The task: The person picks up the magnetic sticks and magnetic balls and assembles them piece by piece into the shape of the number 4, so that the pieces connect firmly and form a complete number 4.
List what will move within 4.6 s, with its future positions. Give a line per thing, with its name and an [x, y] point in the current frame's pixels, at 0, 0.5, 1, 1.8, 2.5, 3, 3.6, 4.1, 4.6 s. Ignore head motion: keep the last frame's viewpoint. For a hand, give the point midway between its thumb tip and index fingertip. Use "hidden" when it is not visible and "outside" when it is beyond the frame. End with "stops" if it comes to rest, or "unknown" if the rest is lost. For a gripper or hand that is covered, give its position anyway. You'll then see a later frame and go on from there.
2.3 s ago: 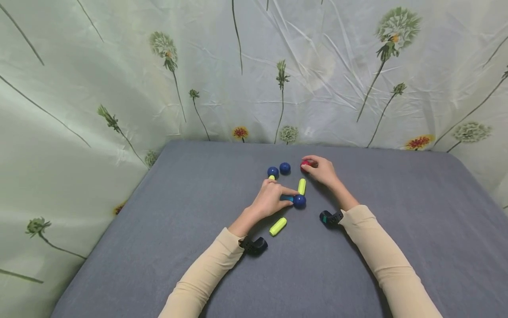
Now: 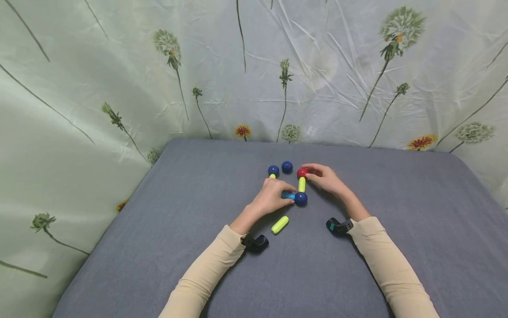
left hand: [294, 197] [293, 196] [288, 193] [279, 193] stops
right hand: [302, 171] [306, 173] [313, 177] [322, 185] [321, 193] [311, 199] [289, 216] [277, 226] [278, 229]

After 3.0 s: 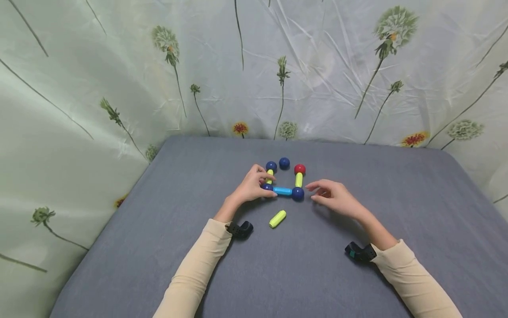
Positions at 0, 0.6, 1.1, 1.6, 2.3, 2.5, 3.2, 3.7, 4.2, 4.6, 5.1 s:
yellow-green magnetic stick: [278, 218] [278, 218] [278, 219] [281, 221] [295, 214] [297, 212] [297, 208] stops
right hand: [308, 194] [287, 211] [275, 221] [276, 224] [293, 218] [294, 216] [295, 212] [295, 211] [296, 210] [298, 209] [304, 204]

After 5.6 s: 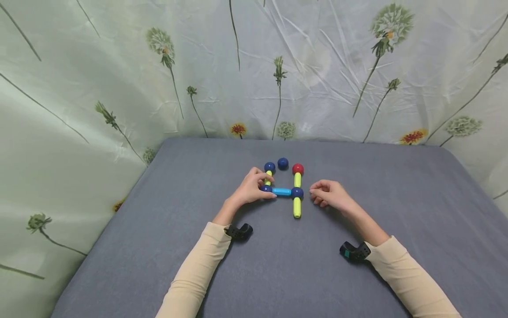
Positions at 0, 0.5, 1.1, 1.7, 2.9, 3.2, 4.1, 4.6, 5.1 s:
dark blue magnetic ball: [283, 163] [283, 163] [283, 163] [282, 164] [285, 164] [287, 163] [299, 159] [304, 166] [308, 175]
right hand: [309, 192] [306, 169] [296, 156] [283, 161] [282, 163] [285, 162] [298, 158] [302, 167] [305, 174]

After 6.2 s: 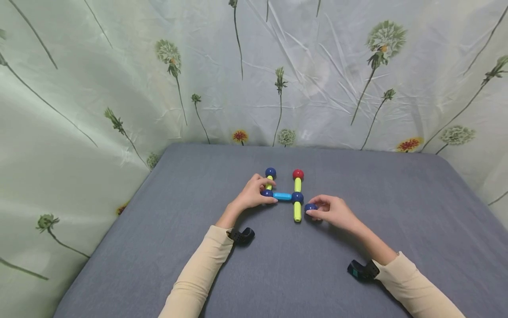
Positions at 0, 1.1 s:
dark blue magnetic ball: [311, 209] [298, 226]
right hand: [307, 211] [298, 227]

